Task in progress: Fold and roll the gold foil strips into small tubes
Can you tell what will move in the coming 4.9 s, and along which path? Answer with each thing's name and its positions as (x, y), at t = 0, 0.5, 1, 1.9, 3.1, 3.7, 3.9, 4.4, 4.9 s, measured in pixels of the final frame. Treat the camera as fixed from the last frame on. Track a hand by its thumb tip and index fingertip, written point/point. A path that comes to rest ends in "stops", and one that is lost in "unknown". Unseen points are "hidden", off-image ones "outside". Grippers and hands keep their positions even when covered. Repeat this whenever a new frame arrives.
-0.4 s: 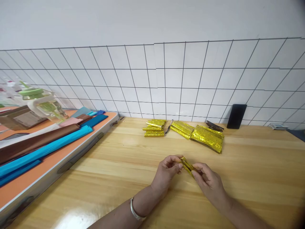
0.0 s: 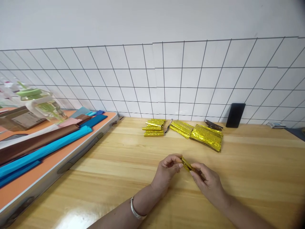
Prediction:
gold foil strip tube: (190, 167) (191, 170) (190, 171) (189, 172) (189, 171) (187, 169) (186, 169) (187, 171) (189, 174)
left hand: (183, 165)/(182, 164) (182, 164)/(181, 163) (183, 163)/(180, 163) (181, 162)/(180, 164) (180, 162)/(179, 161) (183, 166)/(178, 159) (183, 165)/(177, 159) (183, 166)/(178, 160) (187, 176)/(185, 167)
right hand: (193, 173)/(191, 168) (192, 175)/(190, 169) (192, 176)/(189, 169) (192, 177)/(189, 170) (192, 175)/(188, 169) (191, 177)/(187, 171) (190, 178)/(185, 171) (190, 176)/(187, 166) (187, 179)/(184, 170)

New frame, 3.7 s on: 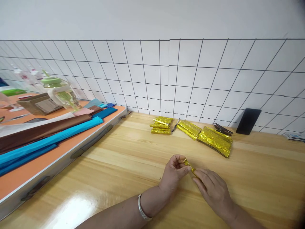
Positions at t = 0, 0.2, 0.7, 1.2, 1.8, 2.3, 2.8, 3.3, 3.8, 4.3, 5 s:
gold foil strip tube: (194, 171) (193, 171) (195, 173) (197, 176) (197, 180) (197, 179) (192, 164) (194, 161) (204, 165) (204, 172) (205, 173)
left hand: (192, 168)/(185, 160) (192, 167)/(185, 160) (192, 168)/(186, 161) (196, 179)/(195, 170) (199, 183)/(198, 174) (198, 183)/(199, 174) (183, 156)/(179, 152) (180, 156)/(178, 152) (194, 171)/(192, 166) (199, 179)/(200, 175) (201, 182)/(206, 185)
right hand: (198, 180)/(194, 173) (197, 181)/(193, 174) (197, 179)/(195, 169) (195, 181)/(191, 172) (195, 185)/(191, 173) (194, 184)/(191, 173) (198, 174)/(199, 160) (204, 169)/(204, 159) (214, 167)/(213, 157) (211, 175)/(208, 162) (213, 167)/(213, 153)

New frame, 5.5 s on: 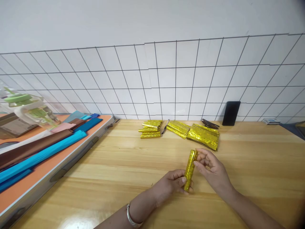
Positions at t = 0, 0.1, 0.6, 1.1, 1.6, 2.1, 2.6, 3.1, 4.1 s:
left hand: (187, 179)/(193, 179) (188, 181)/(193, 179) (190, 182)/(192, 183) (191, 183)/(193, 181) (190, 182)/(193, 175) (189, 181)/(192, 175) (190, 181)/(192, 173) (191, 182)/(192, 175) (188, 177)/(192, 176)
right hand: (196, 162)/(196, 151) (196, 162)/(196, 152) (196, 164)/(196, 154) (197, 163)/(198, 157) (196, 162)/(200, 158) (198, 160)/(200, 159) (199, 159)/(202, 159) (199, 158)/(201, 159) (199, 159)/(198, 158)

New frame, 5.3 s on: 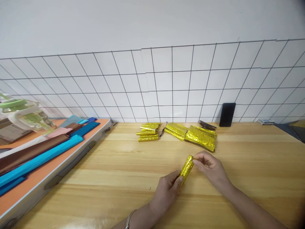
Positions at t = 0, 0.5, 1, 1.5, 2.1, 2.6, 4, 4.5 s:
gold foil strip tube: (186, 170) (187, 170) (186, 170) (187, 171) (187, 170) (188, 170) (183, 182) (183, 183)
left hand: (183, 177)/(185, 183) (183, 177)/(185, 184) (183, 178)/(185, 181) (182, 176)/(185, 182) (184, 182)/(187, 181) (184, 181)/(187, 180) (184, 178)/(191, 179) (183, 178)/(191, 188)
right hand: (195, 161)/(195, 161) (195, 161)/(196, 162) (194, 161)/(195, 161) (194, 161)/(195, 162) (194, 161)/(195, 161) (193, 162)/(195, 161) (190, 171)/(190, 173) (188, 173)/(189, 174)

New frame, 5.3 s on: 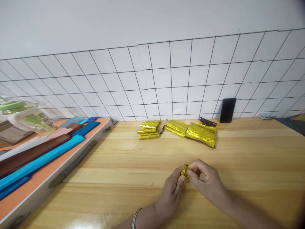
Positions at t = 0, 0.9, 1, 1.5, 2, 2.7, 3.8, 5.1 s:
gold foil strip tube: (183, 177) (184, 174) (185, 176) (185, 176) (184, 174) (181, 191) (181, 185) (181, 186)
left hand: (186, 177)/(192, 170) (186, 181)/(184, 164) (188, 184)/(183, 164) (185, 182)/(182, 162) (184, 180)/(183, 162) (178, 166)/(193, 182) (180, 169)/(189, 184) (180, 171)/(190, 189)
right hand: (190, 170)/(190, 174) (189, 171)/(189, 173) (189, 170)/(190, 173) (189, 172)/(188, 171) (189, 171)/(189, 172) (187, 173)/(188, 176) (188, 173)/(189, 176) (186, 178)/(183, 168)

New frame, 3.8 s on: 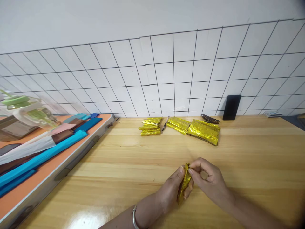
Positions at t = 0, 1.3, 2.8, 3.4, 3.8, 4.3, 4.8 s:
gold foil strip tube: (184, 182) (184, 182) (191, 176) (189, 174) (185, 169) stops
left hand: (182, 166)/(192, 181) (183, 168)/(192, 185) (196, 189)/(198, 180) (194, 187)/(192, 181) (187, 177)/(182, 177) (186, 176)/(183, 177) (189, 179)/(186, 181)
right hand: (191, 170)/(192, 173) (189, 175)/(186, 165) (194, 186)/(190, 173) (191, 177)/(188, 168) (192, 164)/(195, 164) (194, 163)/(193, 166) (195, 161)/(195, 165)

